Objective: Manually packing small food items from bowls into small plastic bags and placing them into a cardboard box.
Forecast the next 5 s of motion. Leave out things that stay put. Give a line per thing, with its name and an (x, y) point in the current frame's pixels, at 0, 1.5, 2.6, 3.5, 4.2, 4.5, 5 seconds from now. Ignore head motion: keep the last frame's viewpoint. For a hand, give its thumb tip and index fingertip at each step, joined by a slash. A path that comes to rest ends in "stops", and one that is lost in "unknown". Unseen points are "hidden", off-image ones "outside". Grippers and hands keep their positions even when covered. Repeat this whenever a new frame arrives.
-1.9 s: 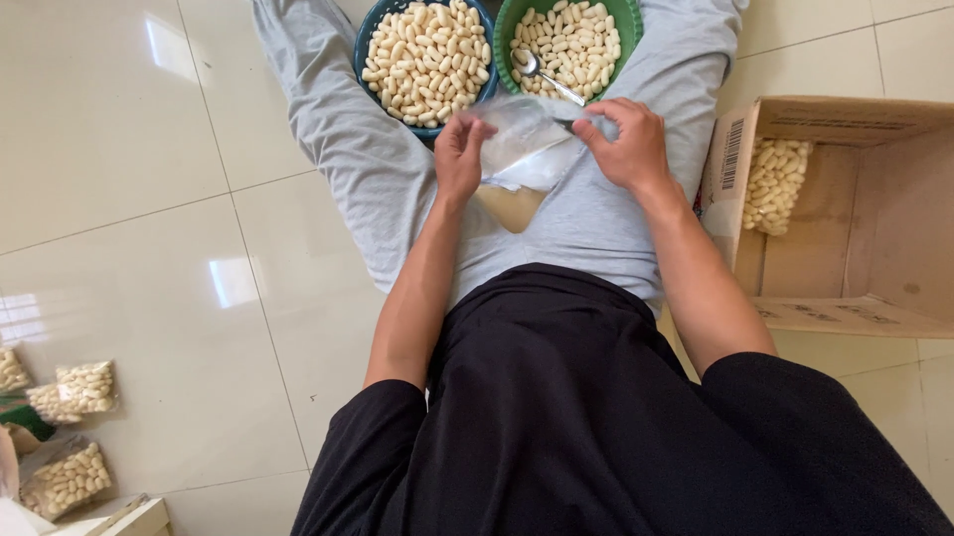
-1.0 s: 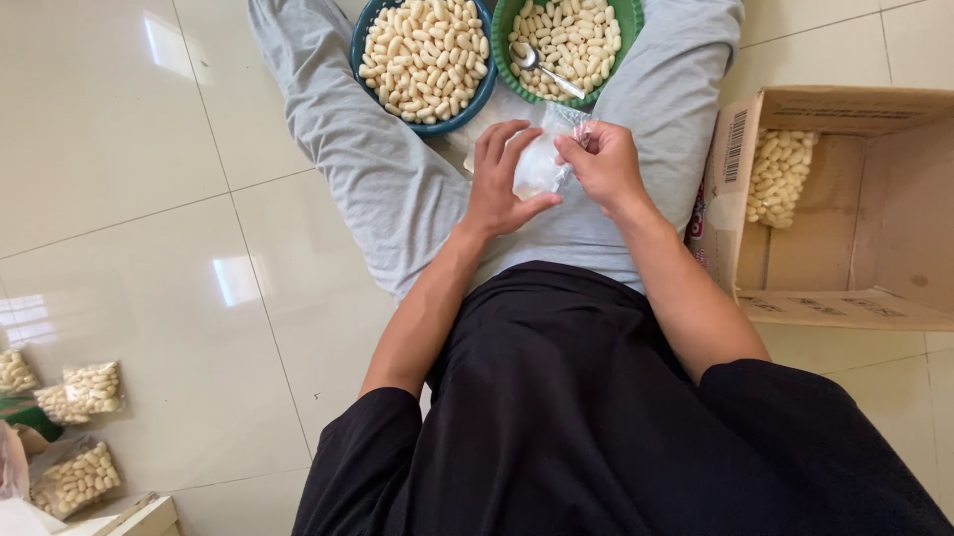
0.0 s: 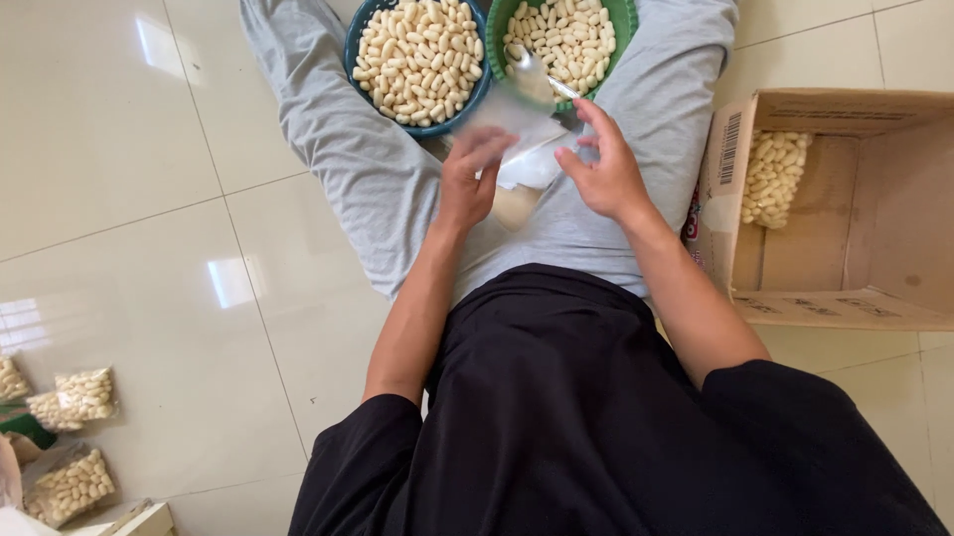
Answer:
small clear plastic bag: (514, 119) (533, 188) (544, 174) (543, 173) (536, 149) (544, 151) (538, 156)
left hand: (503, 150)/(518, 137) (536, 254)/(549, 128) (555, 231)/(558, 117) (549, 230)/(571, 123) (549, 188)/(525, 89) (554, 186)/(538, 96) (561, 186)/(530, 113)
right hand: (558, 154)/(574, 101) (558, 174)/(557, 173) (546, 171)/(540, 136) (531, 173)/(523, 166) (596, 156)/(579, 120) (552, 165)/(560, 130) (579, 137)/(588, 152)

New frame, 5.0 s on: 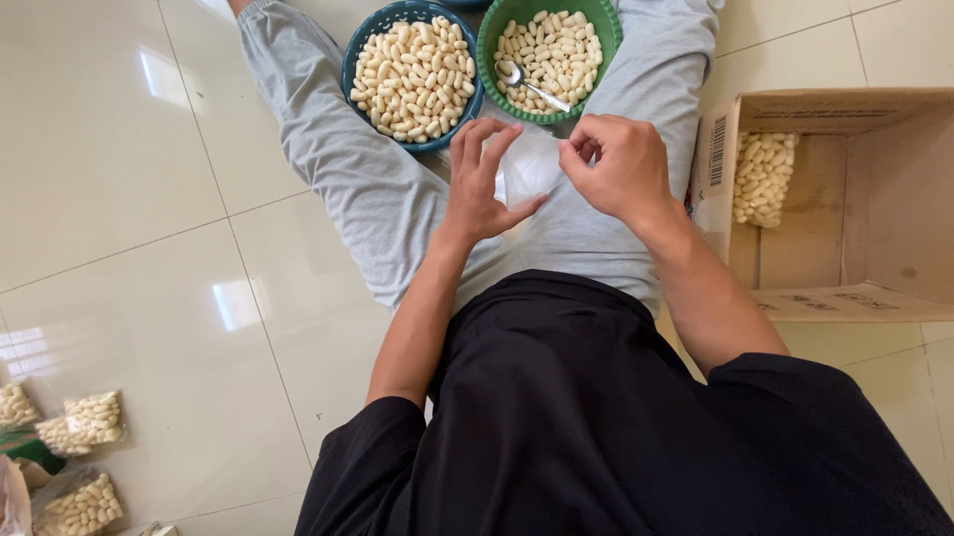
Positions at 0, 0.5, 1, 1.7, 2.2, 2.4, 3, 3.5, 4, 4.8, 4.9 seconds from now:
small clear plastic bag: (529, 164) (532, 157) (555, 153) (523, 137) (432, 114) (436, 116) (482, 131) (495, 141) (502, 144) (518, 153) (519, 156)
metal spoon: (528, 85) (528, 85) (528, 85) (528, 85) (528, 85) (528, 85) (525, 76) (558, 77) (552, 109) (501, 155) (504, 153)
left hand: (553, 192)/(521, 122) (565, 214)/(516, 115) (577, 179)/(539, 102) (544, 180)/(489, 101) (453, 159)/(444, 100) (481, 158)/(431, 96) (514, 172)/(456, 99) (520, 183)/(475, 111) (523, 180)/(477, 112) (543, 196)/(494, 130) (540, 201)/(504, 138)
right hand: (569, 145)/(578, 159) (561, 148)/(566, 162) (577, 151)/(582, 154) (583, 145)/(573, 125) (532, 182)/(525, 160) (555, 122)/(562, 113) (568, 88)/(572, 96) (609, 49)/(603, 60) (679, 69)/(664, 87) (559, 114)/(562, 125) (561, 110)/(563, 123)

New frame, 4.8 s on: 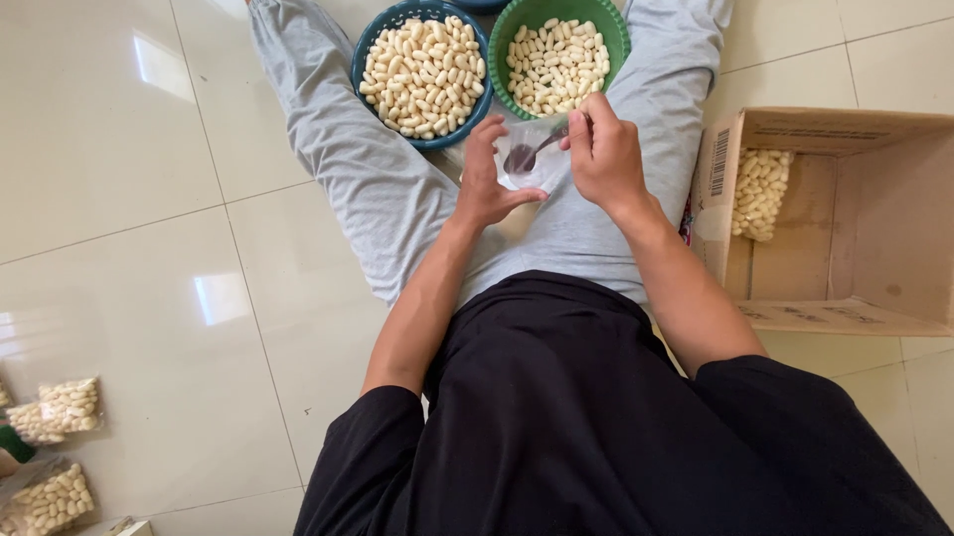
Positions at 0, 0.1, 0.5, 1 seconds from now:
left hand: (550, 198)/(505, 130) (549, 201)/(516, 138) (528, 169)/(527, 160) (520, 154)/(517, 153)
right hand: (573, 116)/(576, 127) (576, 112)/(577, 125) (569, 124)/(569, 136) (586, 121)/(604, 147)

